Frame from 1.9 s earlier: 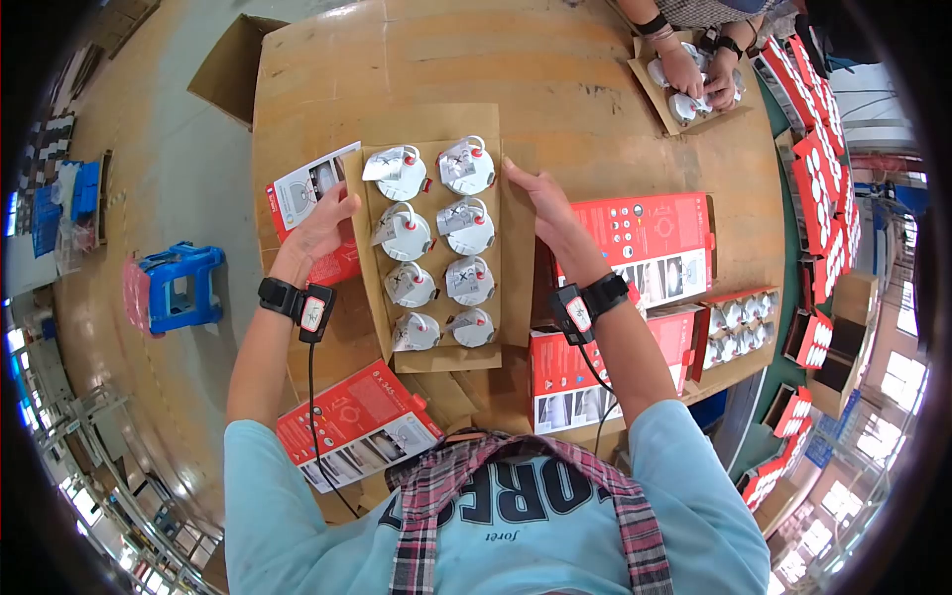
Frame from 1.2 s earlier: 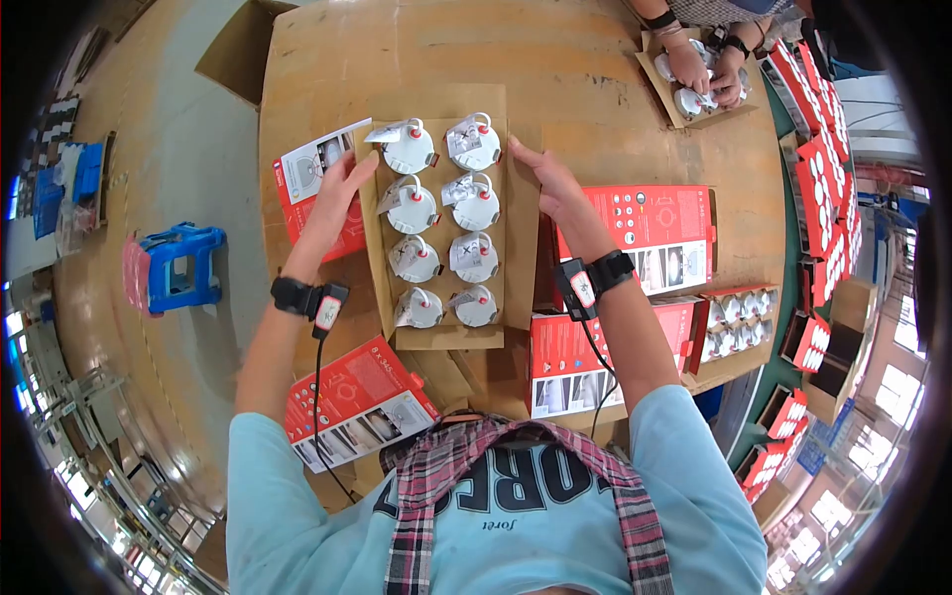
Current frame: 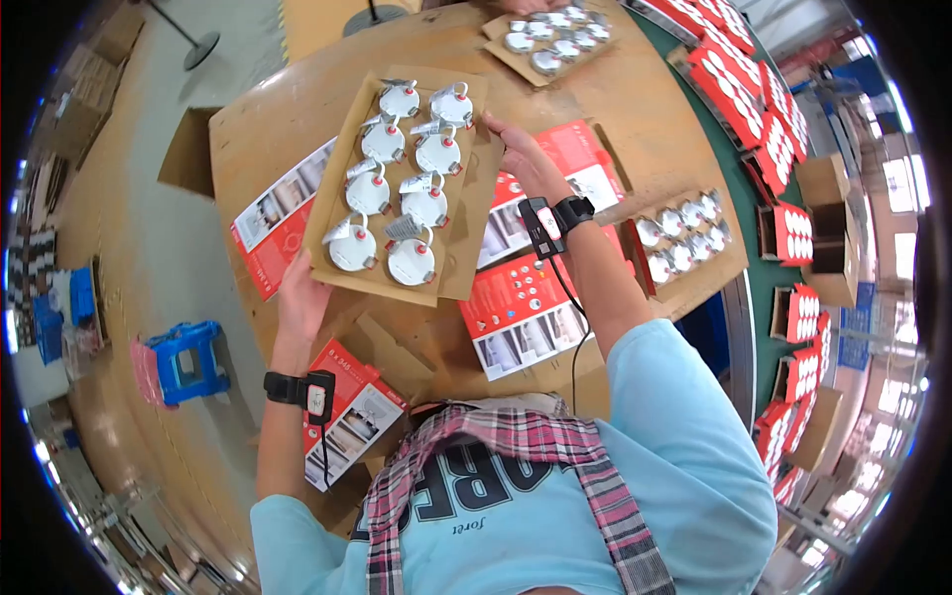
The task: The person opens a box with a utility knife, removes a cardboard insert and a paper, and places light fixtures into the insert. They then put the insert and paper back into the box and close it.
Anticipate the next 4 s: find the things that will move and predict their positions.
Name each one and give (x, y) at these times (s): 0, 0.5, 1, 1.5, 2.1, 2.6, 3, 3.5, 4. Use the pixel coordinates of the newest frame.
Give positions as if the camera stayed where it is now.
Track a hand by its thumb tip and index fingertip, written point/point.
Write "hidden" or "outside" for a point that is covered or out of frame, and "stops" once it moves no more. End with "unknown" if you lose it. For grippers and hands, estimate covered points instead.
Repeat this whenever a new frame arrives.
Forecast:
cardboard insert with eight light fixtures: (402, 186) (583, 149) (647, 137) (631, 131) (649, 121) (657, 121) stops
red Xanlite product box: (351, 414) (351, 414) (351, 414) (351, 414) (351, 414) (351, 414) (335, 423) (330, 438) (327, 430)
red Xanlite product box: (550, 186) (550, 186) (550, 186) (558, 170) (486, 163) (408, 105) stops
left hand: (303, 253)/(319, 235) (520, 113)/(542, 123) (626, 99)/(624, 107) (624, 202)/(626, 159) (550, 182)/(557, 139) (474, 248)/(465, 213) (354, 359)/(322, 345) (356, 374)/(338, 361) (334, 267)/(295, 227)
right hand: (484, 112)/(469, 116) (668, 150)/(654, 147) (706, 145)/(695, 140) (698, 138)/(693, 144) (704, 125)/(714, 120) (625, 198)/(621, 191) (567, 247)/(562, 235) (485, 156)/(481, 163) (483, 157)/(476, 172)

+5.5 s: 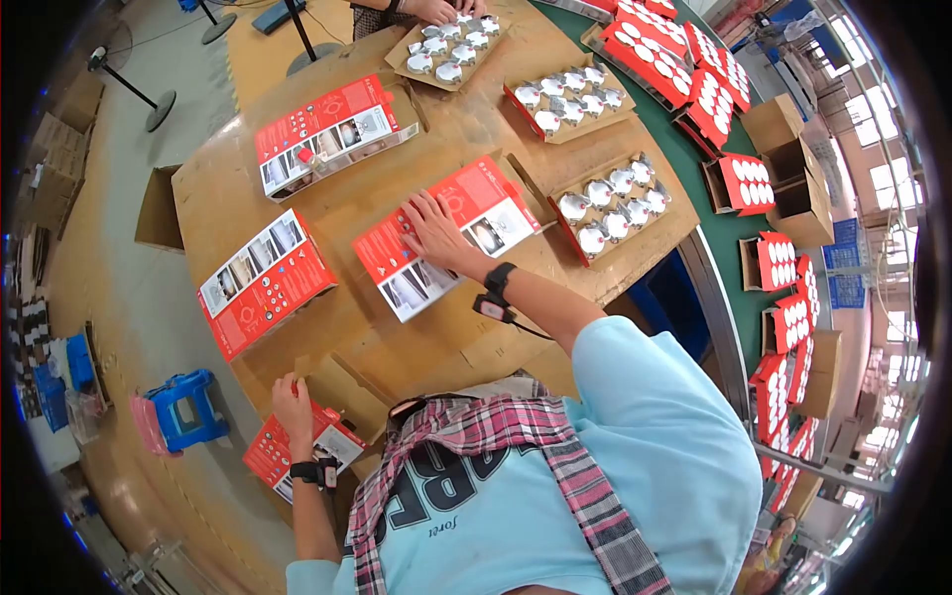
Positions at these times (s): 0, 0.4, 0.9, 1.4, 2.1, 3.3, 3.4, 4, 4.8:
red Xanlite product box: (303, 446) (337, 422) (420, 339) (454, 302) (494, 296) (469, 162) (484, 167) (456, 183) (438, 177)
red Xanlite product box: (446, 238) (434, 177) (482, 291) stops
red utility knife: (311, 161) (311, 161) (311, 161) (311, 161) (311, 161) (311, 161) (311, 161) (311, 161) (404, 231)
left hand: (299, 381)/(294, 376) (285, 353)/(278, 347) (428, 239)/(422, 239) (394, 335)/(360, 326) (382, 332)/(384, 322) (434, 224)/(379, 214) (446, 230)/(388, 217) (310, 228)/(294, 225) (398, 249)/(410, 257)
right hand: (405, 237)/(407, 205) (389, 169)/(390, 143) (472, 248)/(466, 241) (530, 217)/(531, 210) (554, 230)/(550, 241) (532, 116)/(536, 126) (548, 121)/(551, 130) (511, 155)/(526, 146) (391, 215)/(380, 219)

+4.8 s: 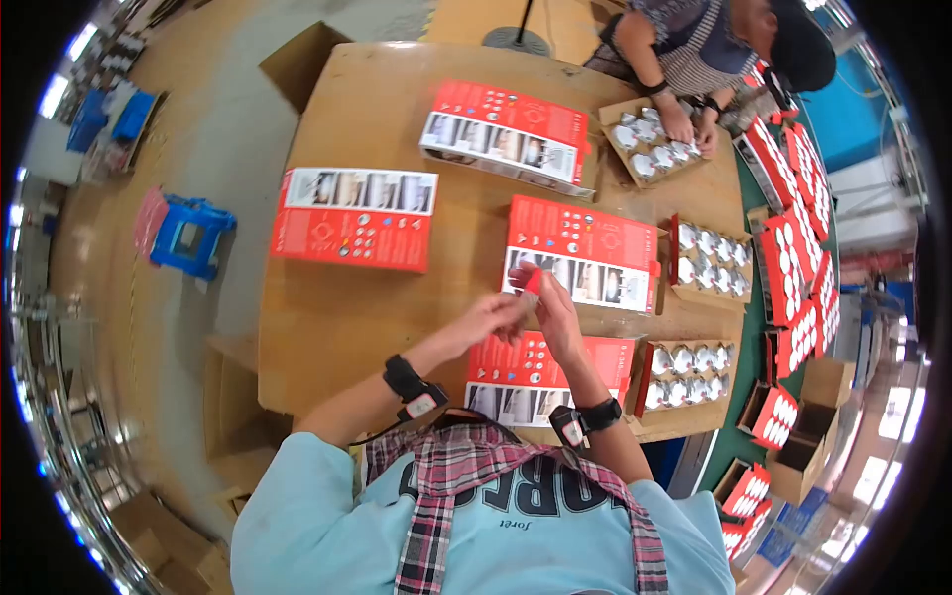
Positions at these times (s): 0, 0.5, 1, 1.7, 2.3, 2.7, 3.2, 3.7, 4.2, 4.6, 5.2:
red Xanlite product box: (355, 217) (355, 217) (329, 201) (261, 326) (266, 343) (263, 340) (263, 340) (265, 343) (269, 343) (276, 339) (281, 332)
red utility knife: (531, 289) (475, 267) (438, 268) (350, 318) (319, 334) (313, 335) (306, 334) (309, 330) (314, 337) (327, 375) (354, 265)
left hand: (521, 306)/(523, 318) (274, 249)/(261, 245) (251, 220)/(247, 205) (271, 401)/(215, 355) (248, 350)/(229, 290) (247, 348)/(229, 291) (246, 348)/(228, 291) (247, 348)/(232, 289) (252, 350)/(235, 291) (260, 359)/(249, 278) (223, 351)/(206, 310)
right hand: (541, 277)/(523, 267) (458, 257)/(455, 262) (433, 243)/(423, 265) (304, 337)/(304, 338) (284, 359)/(281, 359) (282, 359)/(285, 368) (277, 360)/(286, 365) (279, 362)/(292, 365) (276, 366)/(283, 369) (309, 400)/(315, 397) (293, 321)/(313, 295)

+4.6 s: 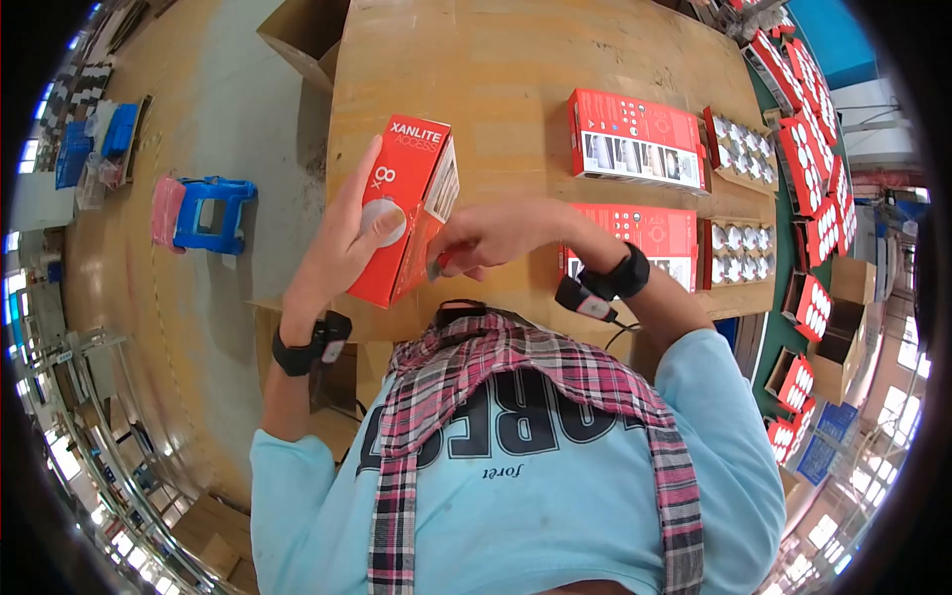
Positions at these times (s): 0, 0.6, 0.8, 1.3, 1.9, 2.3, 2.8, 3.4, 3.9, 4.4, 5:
red Xanlite product box: (403, 211) (399, 219) (398, 232) (402, 240) (392, 206) (396, 207) (411, 215) (411, 214) (415, 205) stops
red utility knife: (443, 260) (456, 159) (456, 173) (453, 168) (412, 223) (418, 224) (436, 231) (436, 233) (423, 258) (493, 153) (492, 158)
left hand: (408, 217)/(376, 142) (334, 241)/(326, 180) (363, 252)/(302, 216) (363, 258)/(331, 189) (377, 241)/(319, 203) (387, 242)/(323, 210) (406, 250)/(338, 221) (413, 252)/(342, 221) (379, 236)/(339, 188) (369, 214)/(332, 158) (383, 211)/(307, 188)
right hand: (448, 272)/(448, 273) (436, 176)/(440, 161) (435, 190)/(438, 176) (436, 179)/(436, 157) (411, 225)/(414, 239) (419, 224)/(424, 248) (438, 232)/(438, 251) (437, 233)/(438, 254) (427, 262)/(429, 261) (462, 169)/(489, 133) (464, 173)/(478, 156)

